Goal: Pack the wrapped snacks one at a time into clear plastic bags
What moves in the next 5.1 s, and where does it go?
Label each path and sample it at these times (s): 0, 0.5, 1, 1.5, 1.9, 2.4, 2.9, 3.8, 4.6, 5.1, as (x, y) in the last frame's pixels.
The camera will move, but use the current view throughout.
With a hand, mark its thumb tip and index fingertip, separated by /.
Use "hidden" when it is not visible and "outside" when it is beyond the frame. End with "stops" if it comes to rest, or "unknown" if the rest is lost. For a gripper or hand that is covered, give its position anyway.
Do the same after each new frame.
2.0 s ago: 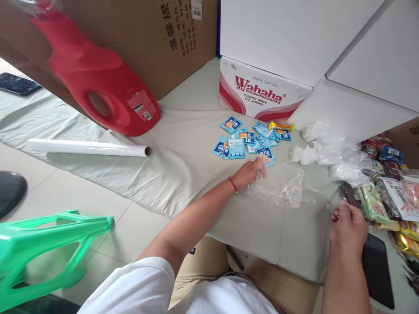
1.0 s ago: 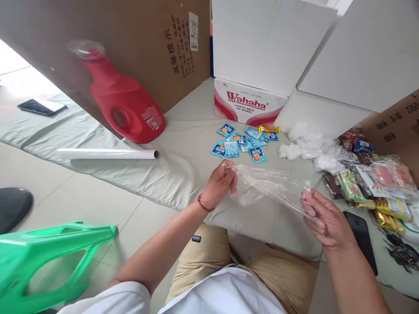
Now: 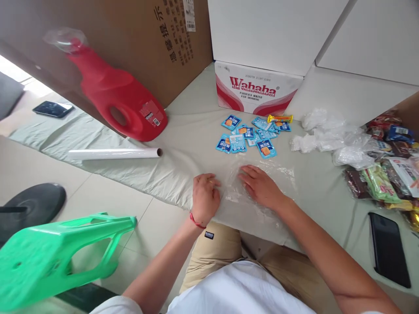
clear plastic wrap sheet: (257, 196) (264, 196) (259, 199) (264, 199) (264, 191) (267, 203) stops
yellow snack bar: (280, 119) (280, 119) (280, 119) (280, 119) (280, 119) (280, 119) (274, 119) (254, 188) (262, 192) (269, 197)
left hand: (218, 190)/(222, 187) (246, 189)/(240, 175) (233, 200)/(229, 195) (231, 187)/(234, 191) (246, 171)/(247, 163) (245, 174)/(244, 160) (246, 175)/(243, 160) (243, 173)/(243, 160) (240, 171)/(233, 157) (237, 217)/(245, 191)
right hand: (247, 183)/(238, 177) (244, 178)/(239, 168) (245, 176)/(239, 167) (243, 175)/(238, 165) (258, 226)/(248, 210) (290, 172)/(286, 172) (274, 120)/(276, 120) (257, 192)/(254, 183) (269, 199)/(265, 187) (274, 246)/(264, 234)

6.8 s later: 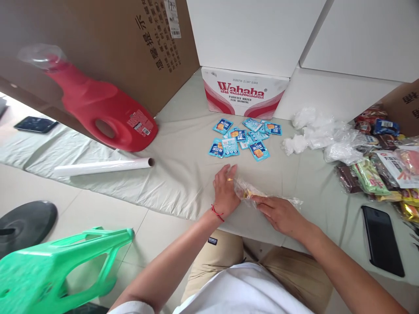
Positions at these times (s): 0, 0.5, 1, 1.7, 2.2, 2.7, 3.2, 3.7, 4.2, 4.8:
clear plastic wrap sheet: (261, 195) (266, 192) (269, 194) (267, 200) (266, 200) (262, 210) (273, 209) (407, 197) (410, 204) (397, 190)
yellow snack bar: (253, 196) (263, 193) (268, 194) (267, 198) (266, 199) (262, 209) (274, 209) (407, 197) (410, 204) (397, 190)
left hand: (240, 190)/(241, 173) (243, 192)/(246, 190) (257, 190)/(250, 178) (265, 206)/(261, 201) (268, 201)/(265, 203) unknown
right hand: (263, 209)/(253, 212) (255, 211)/(247, 202) (281, 196)/(284, 186) (278, 203)/(270, 200) (260, 217)/(263, 196) (272, 209)/(264, 206) (283, 219)/(279, 205) (412, 205)/(413, 198) outside/(415, 198) (403, 191)/(394, 183)

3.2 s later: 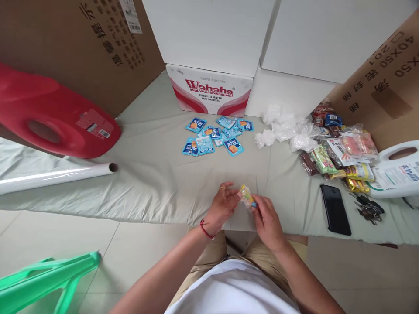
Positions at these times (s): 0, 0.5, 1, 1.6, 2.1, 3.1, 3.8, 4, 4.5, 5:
clear plastic wrap sheet: (247, 198) (351, 174) (352, 178) (343, 169) (335, 167) stops
yellow snack bar: (247, 198) (351, 174) (352, 179) (344, 169) (335, 167) stops
crumpled clear plastic wrap: (262, 140) (262, 140) (262, 140) (262, 140) (262, 140) (262, 139) (235, 168) (239, 166) (237, 171) (237, 179)
left hand: (242, 193)/(234, 185) (185, 186)/(185, 185) (189, 187)/(191, 187) (189, 187)/(191, 188) (188, 187)/(191, 189) (189, 190)/(194, 191) (236, 173)/(230, 168) (229, 169)/(225, 170) (223, 174)/(218, 171) (237, 178)/(235, 179)
right hand: (257, 206)/(253, 194) (354, 179)/(355, 174) (362, 179)/(356, 173) (346, 169)/(341, 164) (337, 168)/(336, 161) (256, 141)/(260, 142) (238, 174)/(238, 174) (247, 170)/(249, 170) (253, 167)/(256, 169) (248, 169)/(250, 168)

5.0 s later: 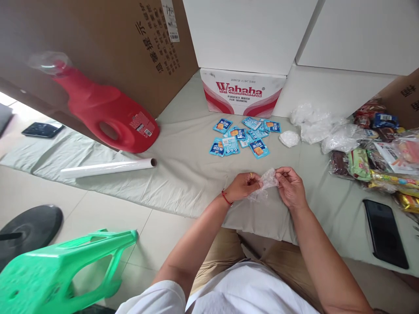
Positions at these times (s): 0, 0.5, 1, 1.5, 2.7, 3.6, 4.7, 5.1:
crumpled clear plastic wrap: (263, 183) (258, 176) (255, 176) (257, 184) (254, 170) (251, 151) (250, 153) (253, 159)
clear red-edged snack packet: hidden (296, 162) (296, 162) (263, 146) (238, 141) stops
red and white snack packet: hidden (306, 173) (306, 173) (252, 144) (218, 127) stops
small dark red snack packet: hidden hidden (264, 148) (256, 154) (202, 137) stops
left hand: (264, 182)/(260, 182) (258, 174)/(252, 178) (247, 163)/(242, 171) (255, 173)/(250, 179) (252, 171)/(252, 170) (243, 148)/(240, 154) (255, 158)/(251, 158) (240, 146)/(239, 160)
right hand: (276, 174)/(278, 172) (279, 173)/(274, 169) (306, 177)/(307, 171) (265, 148)/(266, 145) (274, 121)/(282, 115) (267, 149)/(270, 142) (260, 161)/(261, 159) (272, 156)/(274, 156)

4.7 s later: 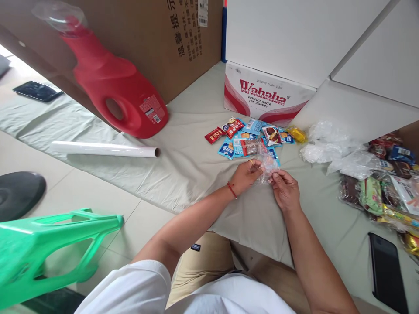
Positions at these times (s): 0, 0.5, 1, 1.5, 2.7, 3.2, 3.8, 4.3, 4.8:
crumpled clear plastic wrap: (266, 164) (269, 172) (274, 164) (277, 185) (270, 192) (271, 198) (264, 194) (271, 195) (261, 196)
left hand: (269, 170)/(263, 168) (257, 155)/(251, 168) (238, 142)/(238, 155) (247, 147)/(248, 160) (276, 191)/(269, 182) (271, 178)/(264, 181) (264, 164)/(262, 171) (262, 161)/(258, 169) (259, 165)/(256, 170)
right hand: (274, 174)/(274, 172) (288, 172)/(288, 171) (313, 174)/(315, 174) (322, 208)/(323, 204) (277, 187)/(278, 184) (292, 190)/(289, 188) (278, 186)/(276, 181) (276, 182)/(276, 183) (280, 183)/(280, 185)

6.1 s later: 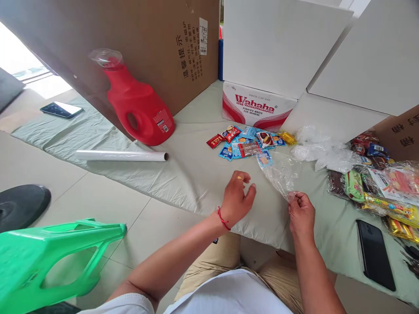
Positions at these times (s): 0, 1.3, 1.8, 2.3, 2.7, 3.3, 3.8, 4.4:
crumpled clear plastic wrap: (283, 173) (314, 200) (275, 179) (259, 188) (256, 191) (247, 195) (254, 209) (251, 212)
left hand: (252, 186)/(253, 183) (300, 208)/(305, 191) (248, 161)/(250, 165) (233, 168)/(233, 174) (232, 172)/(233, 178) (212, 178)/(207, 180) (227, 195)/(225, 182) (227, 194)/(226, 194)
right hand: (290, 192)/(292, 196) (277, 202)/(278, 202) (277, 203)/(281, 208) (280, 216)/(278, 219) (277, 179)/(280, 182) (280, 185)/(284, 190) (272, 201)/(282, 176) (252, 172)/(246, 164)

